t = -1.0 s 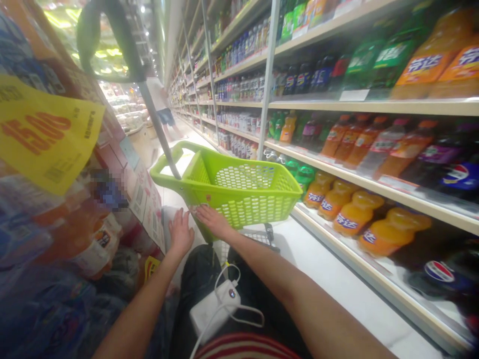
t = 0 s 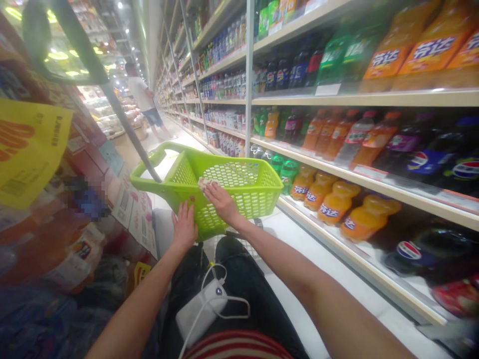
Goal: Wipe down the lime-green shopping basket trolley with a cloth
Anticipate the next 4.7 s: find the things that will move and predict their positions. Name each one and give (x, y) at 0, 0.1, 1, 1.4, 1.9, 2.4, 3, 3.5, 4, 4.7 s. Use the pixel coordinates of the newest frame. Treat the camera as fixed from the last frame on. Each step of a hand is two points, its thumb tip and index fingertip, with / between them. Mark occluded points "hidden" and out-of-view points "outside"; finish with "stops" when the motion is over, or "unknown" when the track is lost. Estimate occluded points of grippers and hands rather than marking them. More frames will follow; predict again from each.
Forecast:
small white cloth: (205, 185) (207, 192) (231, 209) (242, 198) (258, 188) (265, 201) (271, 206) (256, 191) (245, 193) (230, 190)
left hand: (193, 224)/(193, 206) (196, 224)/(197, 206) (219, 222)/(227, 205) (228, 215)/(236, 196) (241, 213)/(247, 196) (251, 217)/(260, 201) (251, 217)/(259, 200) (240, 214)/(246, 197) (229, 216)/(235, 197) (215, 216)/(220, 197)
right hand: (212, 201)/(202, 195) (215, 204)/(206, 199) (239, 218)/(230, 212) (247, 208)/(239, 201) (267, 204)/(258, 195) (272, 213)/(262, 204) (280, 218)/(269, 208) (264, 206)/(254, 195) (258, 210)/(247, 200) (241, 206)/(229, 197)

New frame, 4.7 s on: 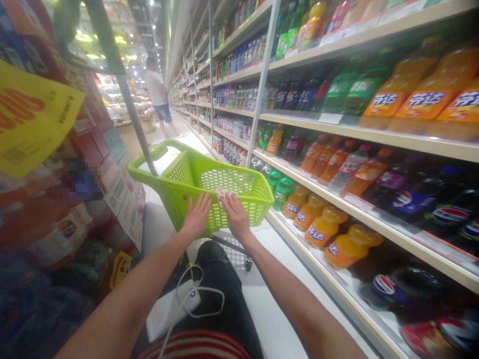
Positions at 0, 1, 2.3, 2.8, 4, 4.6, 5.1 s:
small white cloth: (222, 194) (201, 206) (171, 196) (154, 185) (181, 185) (197, 190) (227, 194)
left hand: (204, 217)/(212, 200) (185, 218)/(191, 201) (159, 219)/(163, 200) (148, 219)/(151, 198) (169, 199)/(172, 182) (182, 206)/(188, 189) (186, 207)/(191, 191)
right hand: (230, 212)/(220, 201) (208, 218)/(198, 211) (179, 210)/(169, 204) (162, 200)/(152, 193) (189, 196)/(181, 184) (207, 203)/(197, 190) (231, 208)/(224, 194)

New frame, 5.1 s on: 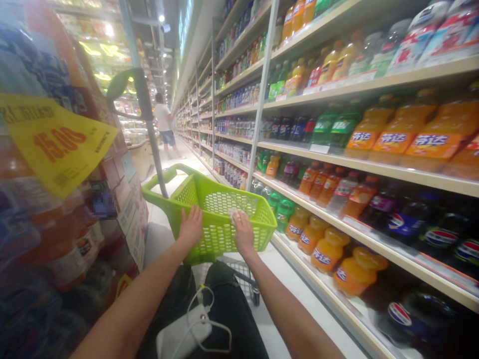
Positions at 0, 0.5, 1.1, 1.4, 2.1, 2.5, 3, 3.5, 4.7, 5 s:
lime-green shopping basket trolley: (210, 219) (209, 219) (210, 218) (210, 217) (212, 218) (214, 218) (215, 216) stops
small white cloth: (235, 214) (234, 214) (201, 206) (173, 199) (191, 204) (204, 205) (196, 205) (195, 168) (183, 197) (198, 201)
left hand: (198, 227)/(202, 211) (184, 220)/(186, 203) (178, 219)/(178, 204) (164, 214)/(162, 196) (163, 214)/(164, 198) (171, 217)/(173, 203) (183, 217)/(185, 204) (183, 218)/(183, 200) (178, 219)/(177, 196) (171, 215)/(171, 194)
right hand: (239, 228)/(232, 214) (241, 228)/(233, 214) (208, 219)/(199, 205) (179, 214)/(171, 201) (198, 219)/(191, 207) (209, 217)/(204, 203) (199, 210)/(195, 197) (203, 183)/(194, 167) (191, 208)/(180, 200) (203, 213)/(195, 201)

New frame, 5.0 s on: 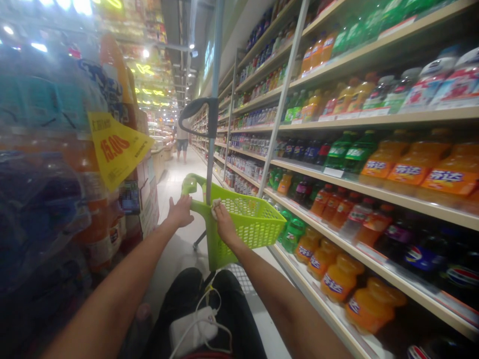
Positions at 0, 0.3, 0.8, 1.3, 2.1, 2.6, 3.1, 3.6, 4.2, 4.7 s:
lime-green shopping basket trolley: (232, 221) (232, 221) (229, 220) (222, 217) (209, 217) (206, 223) (206, 224) (206, 224) (208, 221) (214, 221)
small white cloth: (215, 207) (211, 208) (227, 218) (223, 215) (221, 209) (226, 209) (223, 208) (222, 208) (219, 201) (231, 200)
left hand: (191, 216)/(192, 197) (192, 218)/(193, 199) (195, 220)/(195, 202) (205, 224)/(206, 206) (212, 222)/(215, 203) (212, 224)/(214, 203) (210, 223)/(208, 199) (204, 221)/(201, 198) (202, 220)/(201, 200) (200, 221)/(201, 200)
right hand: (218, 218)/(211, 207) (214, 221)/(207, 210) (230, 227)/(224, 215) (223, 223)/(219, 212) (224, 212)/(218, 202) (228, 213)/(223, 203) (224, 215)/(217, 204) (221, 214)/(219, 202) (220, 211)/(214, 202) (230, 208)/(225, 199)

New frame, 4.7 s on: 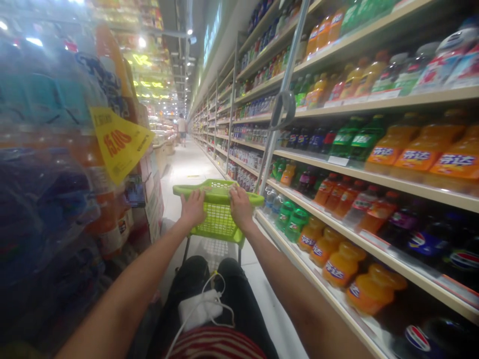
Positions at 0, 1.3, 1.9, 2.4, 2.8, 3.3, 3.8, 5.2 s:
small white cloth: (234, 190) (235, 192) (221, 191) (218, 190) (236, 193) (213, 184) (211, 185) (218, 190)
left hand: (203, 211)/(204, 192) (200, 212)/(203, 195) (201, 213)/(204, 195) (204, 215)/(205, 195) (203, 216)/(205, 196) (220, 201)/(217, 184) (210, 193)/(206, 182) (212, 197)/(218, 188)
right hand: (232, 198)/(227, 190) (238, 192)/(239, 185) (226, 202)/(221, 190) (221, 201)/(215, 191) (237, 199)/(233, 188) (218, 185)/(216, 177) (211, 189)/(209, 184) (239, 200)/(238, 190)

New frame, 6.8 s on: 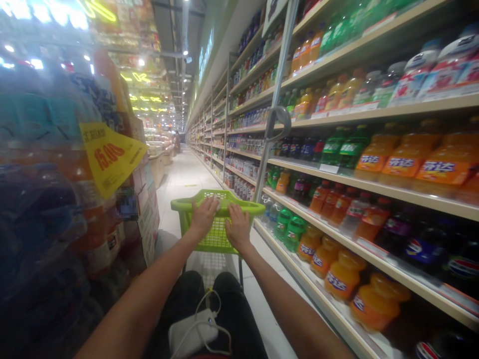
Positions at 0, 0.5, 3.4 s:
lime-green shopping basket trolley: (216, 222) (215, 223) (204, 215)
small white cloth: (215, 202) (205, 200) (218, 206)
left hand: (214, 209)/(219, 201) (202, 206)/(209, 199) (201, 212)/(201, 203)

